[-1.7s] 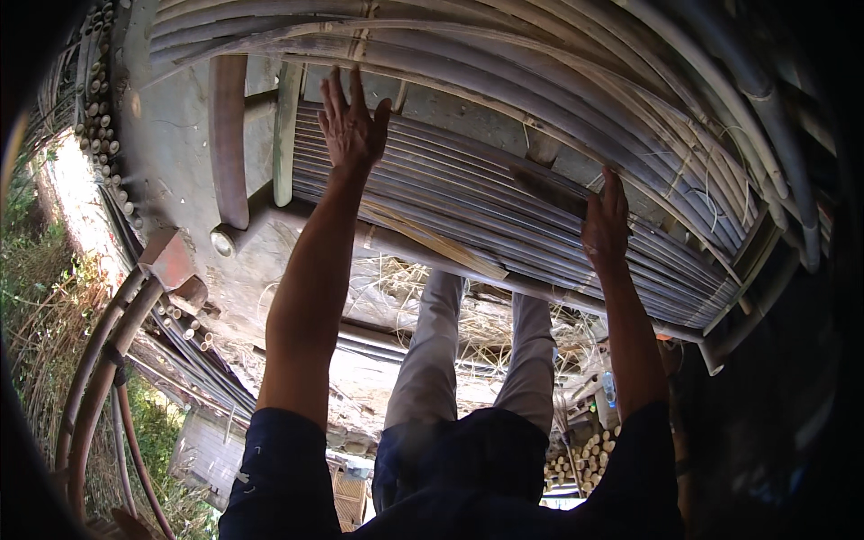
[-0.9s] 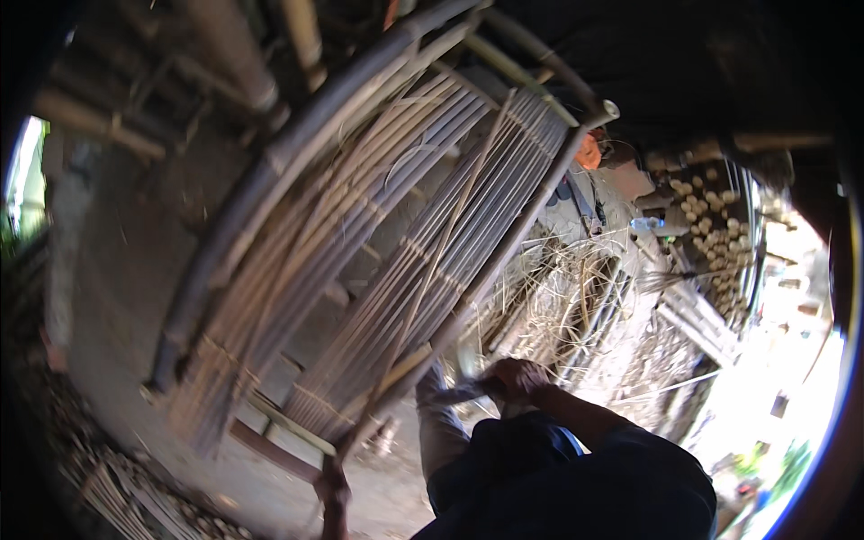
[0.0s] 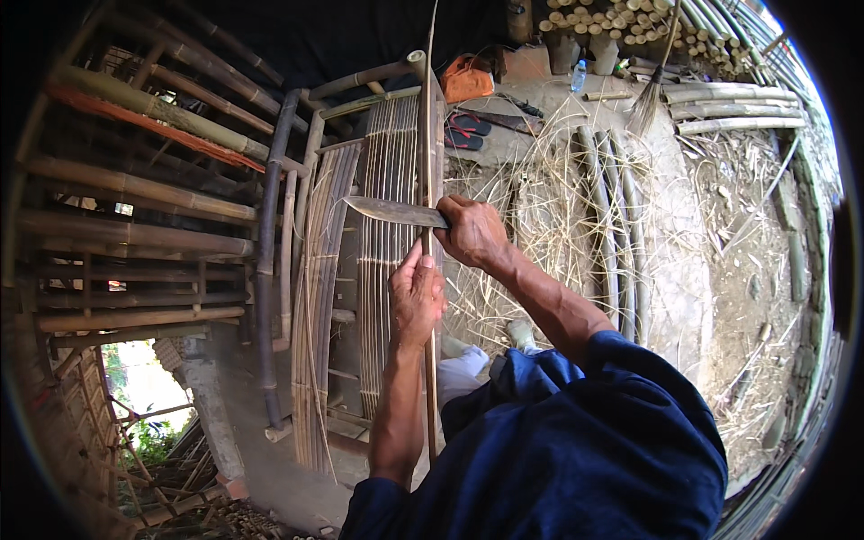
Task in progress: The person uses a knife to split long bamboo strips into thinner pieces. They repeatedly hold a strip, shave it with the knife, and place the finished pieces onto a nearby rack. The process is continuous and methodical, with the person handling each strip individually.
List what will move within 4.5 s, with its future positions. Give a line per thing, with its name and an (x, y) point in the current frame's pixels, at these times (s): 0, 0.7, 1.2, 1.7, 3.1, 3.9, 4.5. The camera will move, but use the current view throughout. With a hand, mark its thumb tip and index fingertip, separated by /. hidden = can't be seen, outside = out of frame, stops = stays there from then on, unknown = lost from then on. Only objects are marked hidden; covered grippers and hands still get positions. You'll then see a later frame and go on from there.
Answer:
large knife with dark handle: (412, 215) (444, 251) (426, 287) (402, 335) (550, 101) (515, 191) (434, 237)
long bamboo strip: (428, 236) (441, 248) (424, 250) (419, 244) (405, 196) (424, 164) (442, 256)
left hand: (428, 256)/(421, 237) (453, 316)/(444, 279) (416, 382)/(411, 339) (404, 418)/(412, 377) (382, 427)/(367, 394) (365, 399)/(367, 396) (398, 448)/(398, 457)
right hand: (438, 229)/(446, 215) (467, 255)/(475, 246) (450, 297)/(459, 290) (446, 280)/(453, 280) (506, 139)/(501, 158) (487, 191)/(477, 203) (414, 256)/(414, 255)

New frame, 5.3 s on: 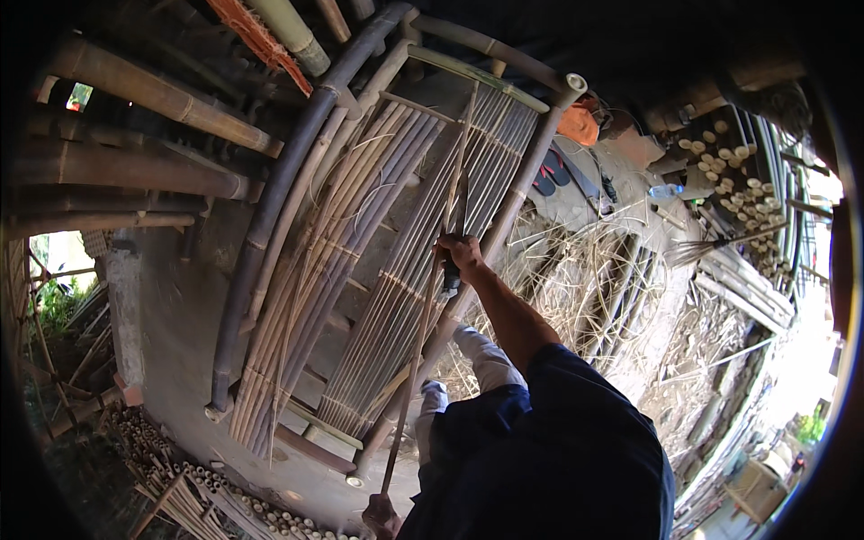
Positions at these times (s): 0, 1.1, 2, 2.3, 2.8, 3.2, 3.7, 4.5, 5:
large knife with dark handle: (459, 227) (458, 287) (357, 306) (349, 305) (353, 315) (420, 327) (414, 325) (410, 330) (542, 355)
long bamboo strip: (431, 297) (406, 291) (406, 291) (394, 317) (352, 336) (364, 313) (386, 281) (388, 269) (388, 269)
left hand: (379, 495)/(379, 503) (362, 387)/(351, 390) (326, 376)/(319, 373) (327, 371)/(328, 378) (319, 379)/(315, 384) (347, 351)/(342, 352) (341, 356)/(342, 361) (339, 354)/(334, 353) (403, 288)/(378, 276)
right hand: (441, 238)/(438, 245) (484, 304)/(488, 295) (380, 305)/(377, 296) (373, 303)/(372, 295) (375, 312)/(369, 300) (442, 328)/(440, 316) (402, 255)/(394, 231) (431, 329)/(420, 309) (546, 379)/(555, 370)

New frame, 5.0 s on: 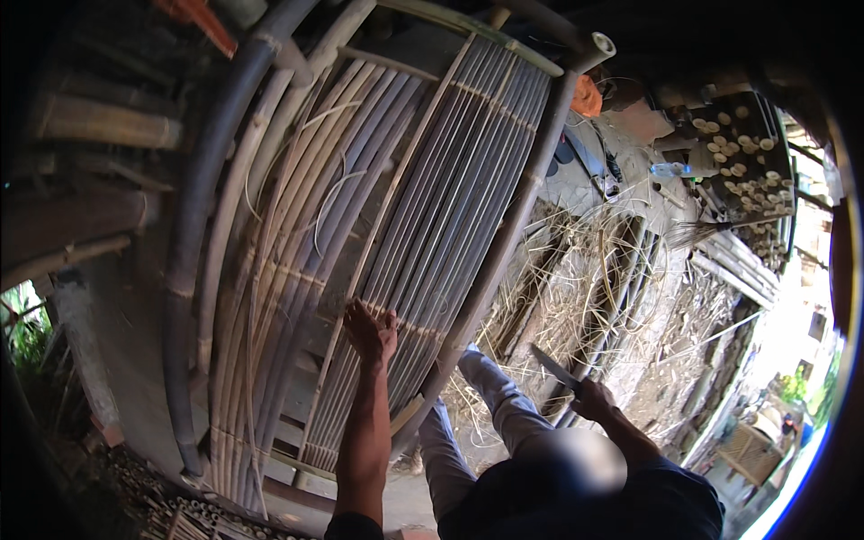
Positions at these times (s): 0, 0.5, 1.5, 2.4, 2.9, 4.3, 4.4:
large knife with dark handle: (563, 375) (574, 387) (752, 346) hidden (821, 167) (760, 248) (765, 250)
long bamboo strip: (389, 236) (432, 142) (639, 452) hidden (765, 480) (704, 466) (706, 465)
left hand: (387, 311)/(351, 297) (348, 388)/(343, 395) (565, 505)/(555, 486) unknown
right hand: (571, 405)/(579, 392) (568, 395)/(567, 400) (715, 429)/(681, 401) unknown

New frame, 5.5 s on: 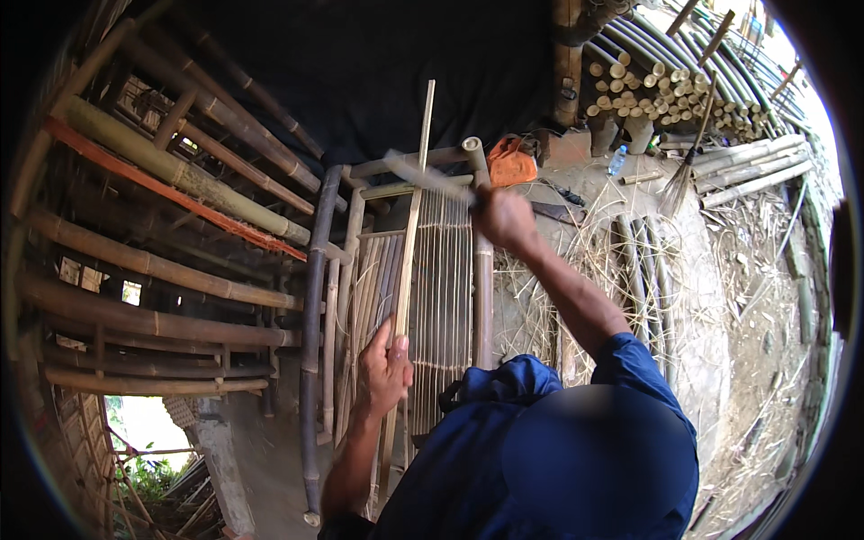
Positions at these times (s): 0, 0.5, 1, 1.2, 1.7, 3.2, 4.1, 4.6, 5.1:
large knife with dark handle: (443, 185) (436, 199) (476, 139) (551, 98) (459, 195) (437, 275) (519, 167) (456, 320) (443, 295)
long bamboo strip: (405, 290) (426, 292) (430, 318) (420, 327) (403, 309) (408, 327) (395, 353) (423, 411) (416, 480)
left hand: (403, 336)/(405, 320) (422, 349)/(412, 320) (416, 408)/(408, 374) (391, 427)/(395, 403) (393, 361)/(404, 344) (401, 361)/(403, 353) (382, 415)/(386, 411) (437, 372)/(441, 367) (407, 401)/(401, 399)
right hand: (475, 206)/(484, 207) (460, 223)/(470, 217) (508, 162)/(516, 161) (549, 128)/(556, 138) (486, 209)/(497, 218) (454, 268)/(488, 262) (518, 168)/(534, 198) (452, 340)/(452, 344) (436, 307)/(438, 316)

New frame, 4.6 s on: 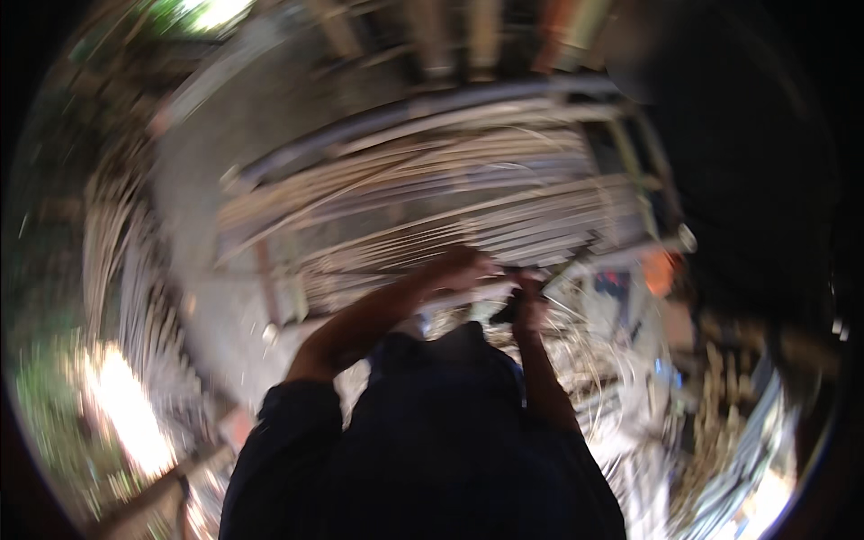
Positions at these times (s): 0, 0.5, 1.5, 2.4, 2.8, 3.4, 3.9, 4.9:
large knife with dark handle: (551, 277) (567, 251) (590, 232) (577, 236) (522, 229) (520, 272) (566, 252) (499, 290)
long bamboo strip: (439, 267) (342, 276) (325, 270) (504, 238) (509, 250) (523, 268) (536, 270) (543, 294)
left hand: (493, 274)/(495, 272) (448, 249)/(441, 236) (390, 264)/(377, 267) (395, 293)/(394, 297) (478, 257)/(486, 260) (494, 280)/(484, 296) (475, 297)/(468, 304) (504, 323)/(489, 324)
right hand: (530, 278)/(523, 277) (552, 244)/(540, 247) (582, 223)/(568, 228) (575, 217)/(577, 229) (527, 259)/(531, 266) (522, 298)/(529, 300) (559, 285)/(561, 286) (516, 322)/(523, 322)

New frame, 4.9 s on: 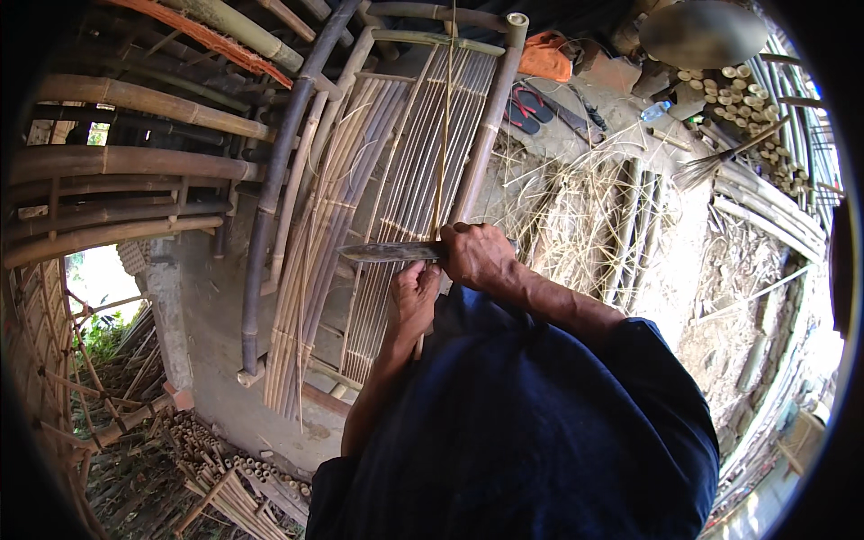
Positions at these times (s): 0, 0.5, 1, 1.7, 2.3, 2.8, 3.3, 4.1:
large knife with dark handle: (405, 251) (465, 212) (453, 221) (425, 238) (443, 136) (484, 75) (555, 75) (478, 200)
long bamboo strip: (439, 209) (437, 196) (439, 201) (431, 203) (432, 187) (450, 147) (474, 148) (446, 221)
left hand: (438, 264)/(435, 276) (436, 267)/(440, 270) (433, 283)/(430, 279) (433, 281)/(431, 277) (413, 338)/(410, 321) (409, 356)/(407, 329) (409, 295)/(429, 290) (433, 277)/(444, 266)
right hand: (444, 252)/(454, 244) (494, 224)/(509, 223) (480, 227)/(489, 225) (459, 234)/(468, 227) (474, 145)/(484, 144) (527, 64)/(531, 61) (534, 86)/(536, 83) (493, 215)/(510, 223)

